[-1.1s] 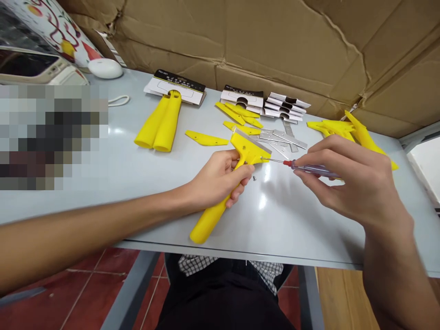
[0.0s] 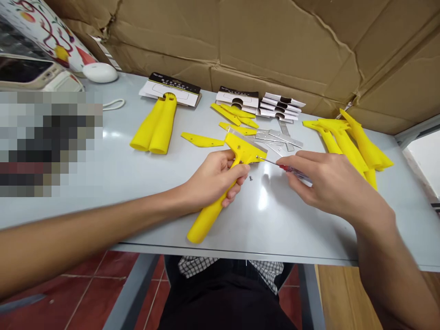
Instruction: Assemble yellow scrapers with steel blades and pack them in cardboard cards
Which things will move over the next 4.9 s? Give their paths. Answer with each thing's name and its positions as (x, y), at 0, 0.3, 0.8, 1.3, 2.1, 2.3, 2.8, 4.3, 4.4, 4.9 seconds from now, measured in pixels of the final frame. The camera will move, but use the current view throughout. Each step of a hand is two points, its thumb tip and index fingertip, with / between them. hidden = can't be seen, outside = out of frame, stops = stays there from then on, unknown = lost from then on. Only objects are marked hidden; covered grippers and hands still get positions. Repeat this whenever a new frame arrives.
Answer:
yellow scraper with steel blade: (229, 181) (229, 180) (229, 177) (223, 172) (221, 166) (221, 165) (221, 162) (228, 173) (227, 175) (230, 184)
screwdriver with clear handle and red collar: (296, 172) (307, 162) (307, 163) (305, 163) (315, 176) stops
left hand: (253, 172)/(242, 174) (254, 170)/(241, 178) (252, 165)/(240, 172) (247, 154)/(236, 163) (243, 148)/(232, 151) (243, 147)/(232, 150) (226, 128)/(232, 147) (253, 151)/(240, 147) (255, 154)/(240, 149) (260, 164)/(249, 162)
right hand: (292, 171)/(279, 166) (301, 164)/(291, 161) (303, 162)/(298, 162) (301, 162)/(295, 160) (263, 167)/(255, 168) (262, 167)/(257, 171) (283, 169)/(275, 177) (283, 171)/(281, 178) (282, 170)/(279, 176) (267, 160)/(268, 162)

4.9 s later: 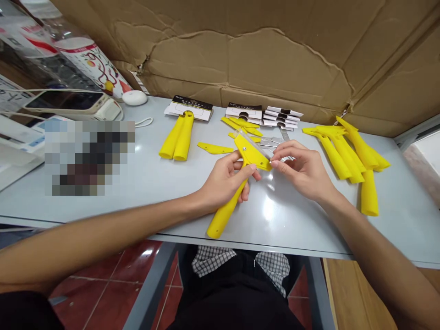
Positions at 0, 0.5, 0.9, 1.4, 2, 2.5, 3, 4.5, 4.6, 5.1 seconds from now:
yellow scraper with steel blade: (239, 183) (242, 184) (243, 184) (243, 186) (242, 186) (239, 183) (239, 184) (239, 183) (238, 183) (240, 171)
left hand: (264, 166)/(255, 165) (263, 163)/(251, 162) (260, 163)/(250, 164) (259, 164)/(250, 167) (259, 164)/(252, 166) (257, 162)/(251, 163) (258, 162)/(251, 163) (258, 161)/(251, 163) (258, 160)/(250, 163) (263, 168)/(257, 151)
right hand: (270, 162)/(271, 165) (259, 159)/(264, 162) (257, 161)/(261, 164) (259, 162)/(260, 165) (259, 163)/(267, 159) (270, 162)/(258, 161) (267, 163)/(261, 166) (270, 168)/(254, 164) (271, 166)/(256, 159) (272, 154)/(275, 152)

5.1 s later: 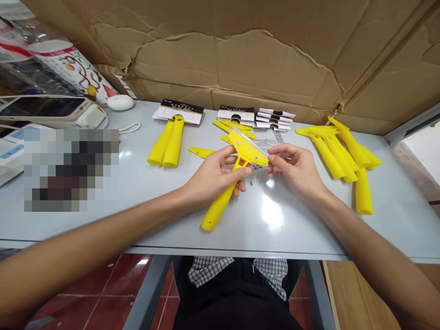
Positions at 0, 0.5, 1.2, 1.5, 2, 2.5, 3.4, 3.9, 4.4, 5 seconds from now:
yellow scraper with steel blade: (233, 176) (232, 169) (232, 168) (228, 163) (229, 163) (228, 163) (229, 169) (231, 174) (236, 176) (236, 180)
left hand: (257, 171)/(250, 155) (248, 168)/(236, 135) (247, 167)/(235, 135) (240, 158)/(237, 139) (240, 162)/(256, 152) (236, 165)/(251, 157) (249, 157)/(241, 143) (248, 159)/(244, 150) (254, 163)/(246, 153) (253, 165)/(245, 156)
right hand: (265, 157)/(268, 155) (267, 154)/(267, 153) (268, 152)/(263, 150) (272, 156)/(263, 153) (266, 165)/(256, 167) (265, 166)/(259, 171) unknown

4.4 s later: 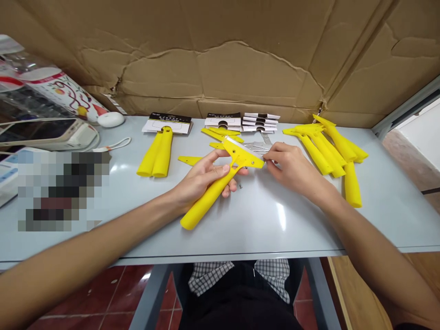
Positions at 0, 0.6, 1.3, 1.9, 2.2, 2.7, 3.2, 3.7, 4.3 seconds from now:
yellow scraper with steel blade: (222, 181) (221, 184) (225, 185) (228, 190) stops
small metal screw: hidden hidden (266, 146) (242, 160) stops
left hand: (237, 166)/(232, 158) (236, 168)/(230, 160) (238, 169)/(232, 161) (244, 174)/(234, 168) (244, 175)/(236, 169) stops
right hand: (269, 161)/(261, 168) (267, 162)/(261, 170) (273, 148)/(264, 152) (248, 161)/(240, 166) (246, 162)/(239, 164) (245, 161)/(238, 165) (244, 164)/(242, 156) stops

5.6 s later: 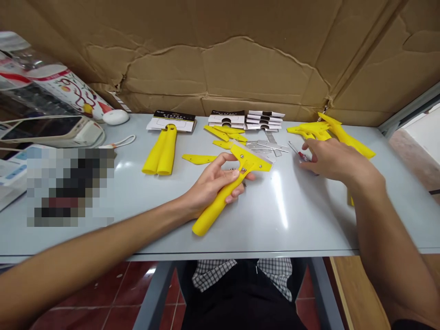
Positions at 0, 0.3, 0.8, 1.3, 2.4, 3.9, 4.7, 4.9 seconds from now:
screwdriver with clear handle and red collar: (305, 159) (303, 156) (282, 165) (280, 162) (285, 157) stops
right hand: (303, 163)/(304, 154) (301, 157)/(295, 153) (274, 167)/(263, 164) (276, 166)/(262, 162) (276, 159)/(279, 159) (278, 165)/(274, 162) (274, 155)/(285, 159) (278, 158)/(279, 164)

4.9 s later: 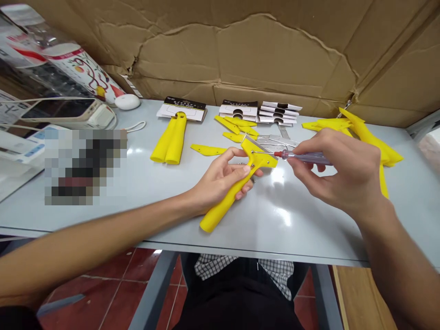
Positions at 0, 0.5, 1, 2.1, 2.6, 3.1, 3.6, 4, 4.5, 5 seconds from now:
screwdriver with clear handle and red collar: (304, 157) (305, 157) (300, 161) (300, 160) (299, 162) (298, 169) (303, 157) (295, 161) (298, 162) (296, 169)
right hand: (296, 156)/(297, 162) (297, 150)/(295, 155) (293, 161)/(289, 162) (294, 158)/(287, 155) (292, 161)/(289, 161) (289, 165)/(288, 166) (292, 157)/(293, 162) (281, 157)/(290, 161) (292, 161)/(292, 159) (285, 162)/(286, 168)

